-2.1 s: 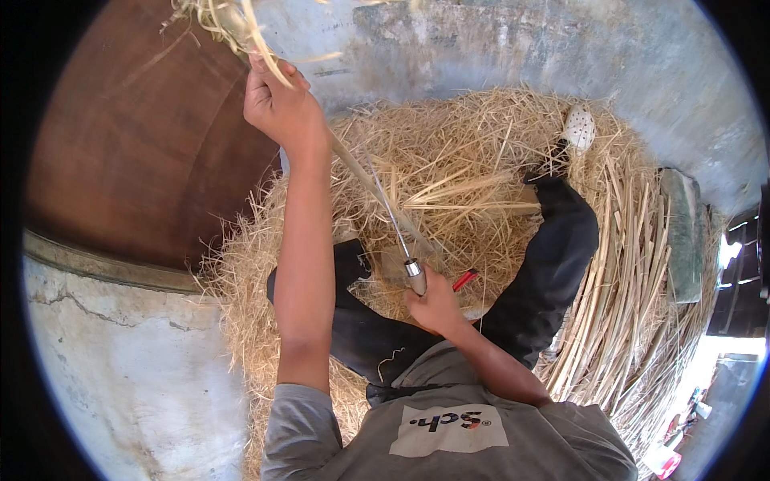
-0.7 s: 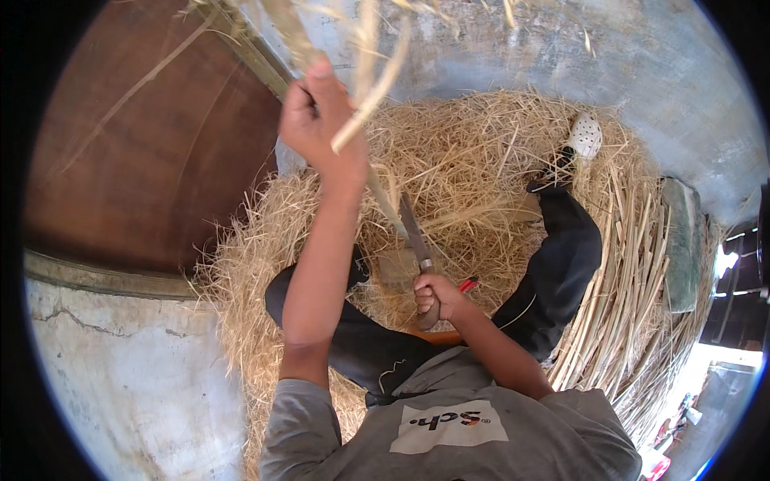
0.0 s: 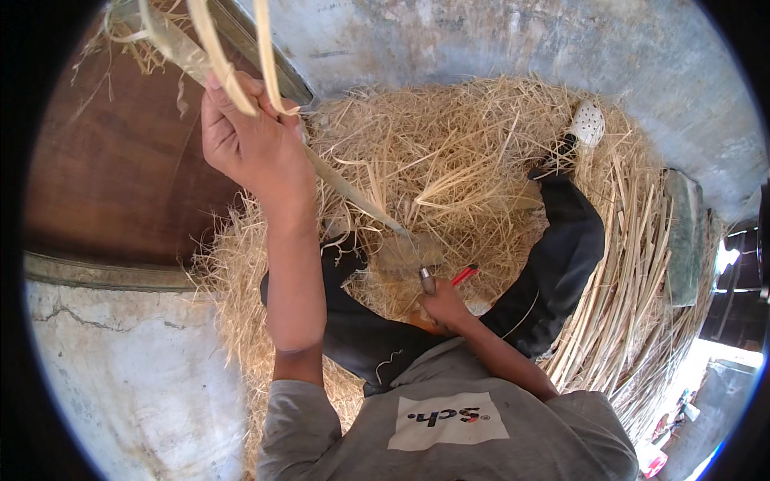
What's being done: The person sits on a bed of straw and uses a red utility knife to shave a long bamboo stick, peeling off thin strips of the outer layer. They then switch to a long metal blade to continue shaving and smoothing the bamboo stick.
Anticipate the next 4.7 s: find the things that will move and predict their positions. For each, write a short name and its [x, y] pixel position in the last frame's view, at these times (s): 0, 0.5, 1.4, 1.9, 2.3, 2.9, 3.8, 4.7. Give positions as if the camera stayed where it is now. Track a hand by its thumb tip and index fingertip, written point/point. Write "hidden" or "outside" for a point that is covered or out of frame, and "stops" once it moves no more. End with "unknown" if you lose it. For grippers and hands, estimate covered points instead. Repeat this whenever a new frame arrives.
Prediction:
long bamboo strip: [318, 164] [295, 168] [275, 149] [283, 145] [272, 151] [274, 152] [272, 166] [271, 174]
long metal knife with wooden handle: [419, 257] [428, 266] [429, 256] [412, 182] [423, 257] [416, 257] [372, 243] [377, 243]
left hand: [213, 74]/[264, 92] [194, 79]/[236, 97] [187, 72]/[223, 90] [192, 62]/[233, 91] [180, 79]/[223, 99] [177, 86]/[231, 114] [163, 100]/[219, 119] [164, 108]/[220, 118]
right hand: [422, 297]/[425, 294] [434, 293]/[435, 291] [439, 286]/[442, 286] [415, 286]/[416, 281] [435, 301]/[435, 297] [419, 297]/[424, 291] [378, 290]/[379, 273] [391, 292]/[391, 280]

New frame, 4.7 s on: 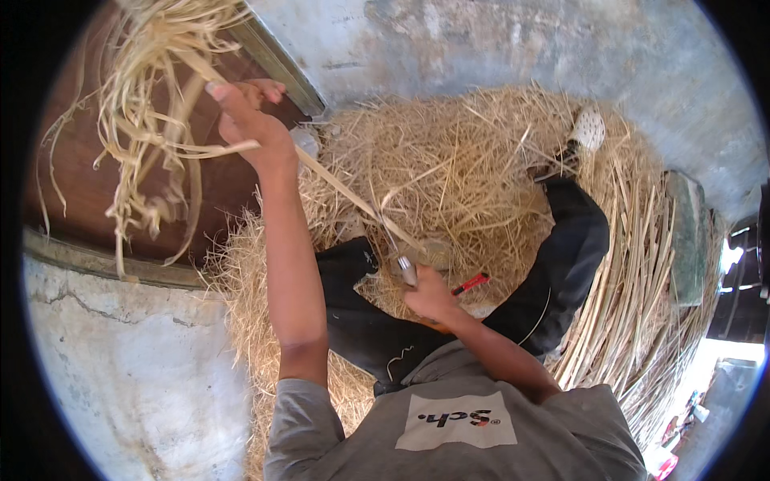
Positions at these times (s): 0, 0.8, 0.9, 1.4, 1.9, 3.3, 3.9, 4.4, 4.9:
long bamboo strip: [303, 156] [314, 160] [324, 164] [327, 166] [309, 159] [295, 164] [297, 160] stops
long metal knife with wooden handle: [391, 239] [392, 230] [365, 212] [359, 192] [402, 239] [416, 256] [414, 259] [422, 257] [369, 239]
left hand: [210, 87]/[258, 105] [222, 76]/[273, 99] [232, 77]/[284, 94] [236, 78]/[286, 90] [214, 88]/[261, 101] [197, 104]/[242, 116] [202, 101]/[242, 112] [189, 110]/[245, 129] [188, 104]/[237, 123]
right hand: [405, 286]/[404, 275] [407, 289]/[408, 280] [395, 288]/[397, 276] [395, 285]/[398, 271] [414, 297]/[414, 290] [430, 288]/[432, 284] [422, 291]/[421, 282] [430, 285]/[432, 285] [399, 287]/[402, 282]

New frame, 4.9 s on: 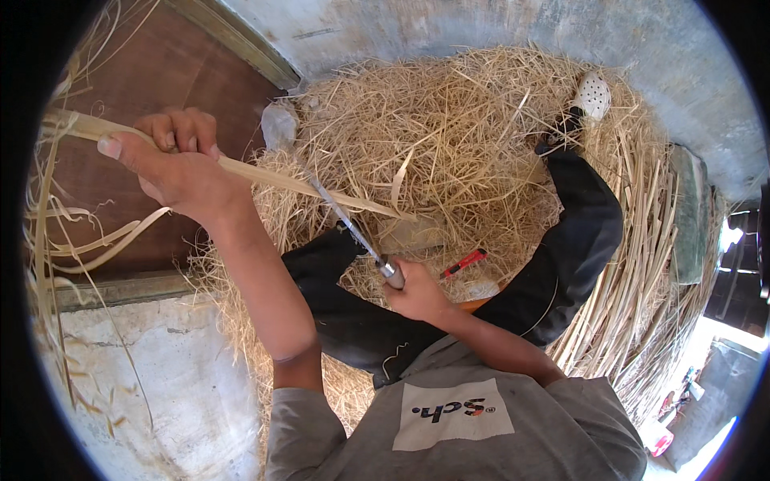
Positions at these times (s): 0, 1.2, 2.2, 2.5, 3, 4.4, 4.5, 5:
long bamboo strip: [250, 172] [235, 165] [227, 159] [232, 158] [234, 157] [220, 156] [218, 154] [228, 171]
long metal knife with wooden handle: [354, 230] [414, 235] [322, 203] [348, 215] [357, 213] [435, 242] [427, 236] [355, 215]
left hand: [101, 146]/[166, 143] [112, 133]/[162, 140] [107, 152]/[170, 135] [114, 149]/[172, 132] [113, 148]/[174, 134] [114, 146]/[164, 132] [116, 141]/[167, 130] [102, 166]/[169, 149]
right hand: [390, 280]/[393, 274] [430, 270]/[431, 262] [374, 285]/[373, 266] [383, 272]/[383, 261] [386, 263]/[383, 240] [441, 272]/[448, 267] [434, 269]/[439, 262] [378, 268]/[379, 251]

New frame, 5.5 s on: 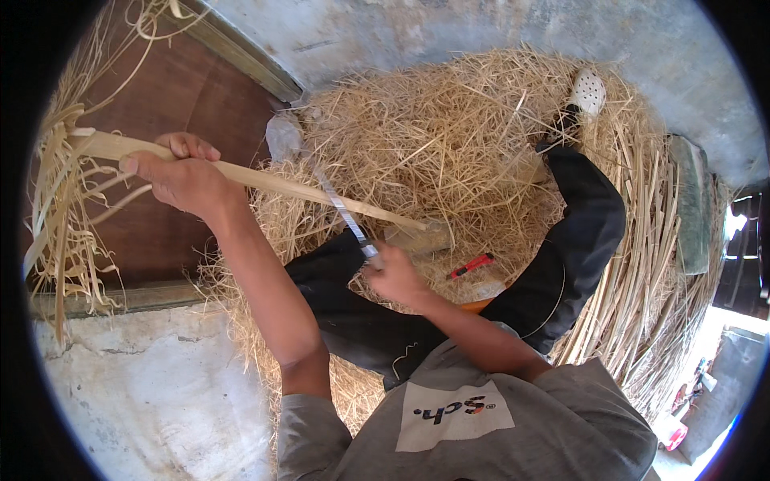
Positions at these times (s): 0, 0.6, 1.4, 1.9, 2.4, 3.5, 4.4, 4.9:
long bamboo strip: [243, 176] [238, 184] [240, 173] [233, 168] [234, 181] [237, 185] [229, 179] [227, 142]
long metal knife with wooden handle: [349, 220] [396, 223] [382, 223] [415, 240] [372, 217] [303, 214] [436, 243] [453, 234]
left hand: [120, 166]/[180, 149] [120, 178]/[172, 158] [126, 159]/[176, 143] [127, 159]/[173, 143] [124, 173]/[170, 156] [120, 181]/[174, 162] [137, 166]/[186, 149] [275, 170]/[296, 167]
right hand: [374, 269]/[372, 255] [399, 265]/[399, 252] [419, 270]/[415, 260] [427, 273]/[430, 267] [391, 268]/[392, 254] [360, 275]/[356, 258] [450, 276]/[453, 275] [451, 252]/[453, 250]

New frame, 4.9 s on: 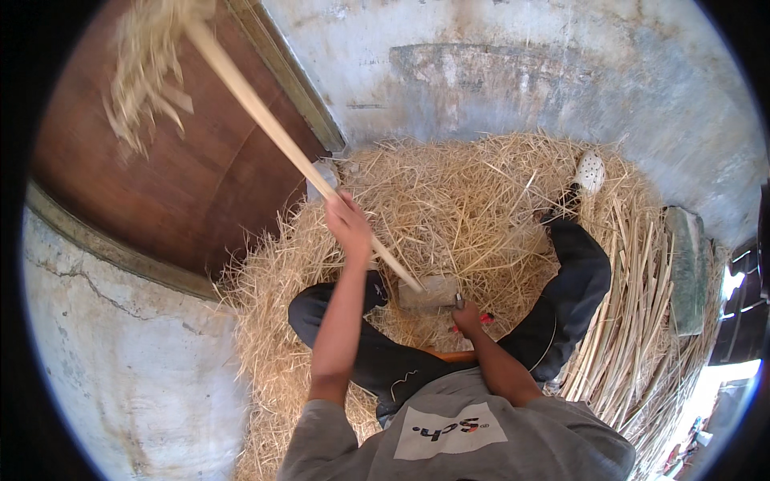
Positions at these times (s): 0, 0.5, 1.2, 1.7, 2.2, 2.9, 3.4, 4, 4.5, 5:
long bamboo strip: [301, 162] [217, 98] [287, 229] [280, 217] [281, 197] [276, 199] [277, 204] [288, 189] [281, 196] [281, 202]
long metal knife with wooden handle: [458, 292] [490, 264] [468, 255] [415, 268] [433, 301] [432, 294] [398, 281] [448, 298] [409, 270] [435, 293]
left hand: [334, 195]/[348, 199] [194, 134]/[184, 160] [353, 255]/[337, 246] [340, 251]/[333, 244] [343, 233]/[335, 229] [342, 232]/[325, 226] [350, 236]/[333, 226] [354, 229]/[338, 218] [335, 236]/[332, 225] [340, 243]/[340, 238]
right hand: [455, 308]/[457, 307] [473, 287]/[473, 289] [467, 292]/[470, 292] [436, 319]/[439, 314] [451, 326]/[456, 327] [443, 324]/[445, 322] [425, 318]/[425, 315] [446, 320]/[448, 318] [423, 317]/[426, 320] [437, 320]/[438, 319]

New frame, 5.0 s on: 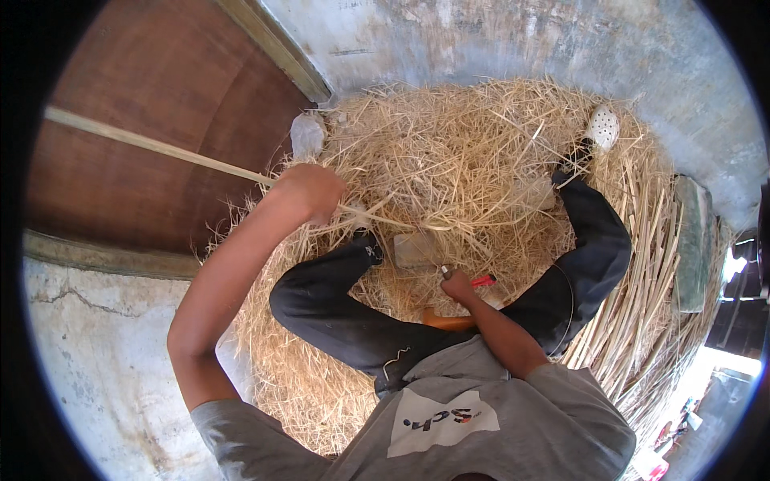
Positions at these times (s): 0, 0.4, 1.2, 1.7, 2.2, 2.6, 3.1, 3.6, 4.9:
long bamboo strip: [250, 176] [245, 179] [254, 197] [247, 198] [247, 226] [246, 229] [244, 224] [246, 214] [252, 219]
long metal knife with wooden handle: [433, 251] [382, 241] [378, 259] [430, 259] [429, 258] [366, 249] [372, 258] [436, 259] [394, 249]
left hand: [320, 213]/[321, 206] [321, 220]/[312, 209] [316, 226]/[318, 220] [313, 229]/[311, 221] [316, 239]/[316, 239] [314, 242]/[314, 238] [313, 243]/[311, 237] [316, 234]/[317, 229] [323, 228]/[322, 229]
right hand: [437, 281]/[437, 279] [407, 286]/[413, 285] [407, 301]/[411, 297] [445, 287]/[444, 284] [434, 289]/[434, 285] [411, 288]/[409, 281] [411, 294]/[409, 277] [447, 286]/[451, 286] [418, 285]/[419, 280]

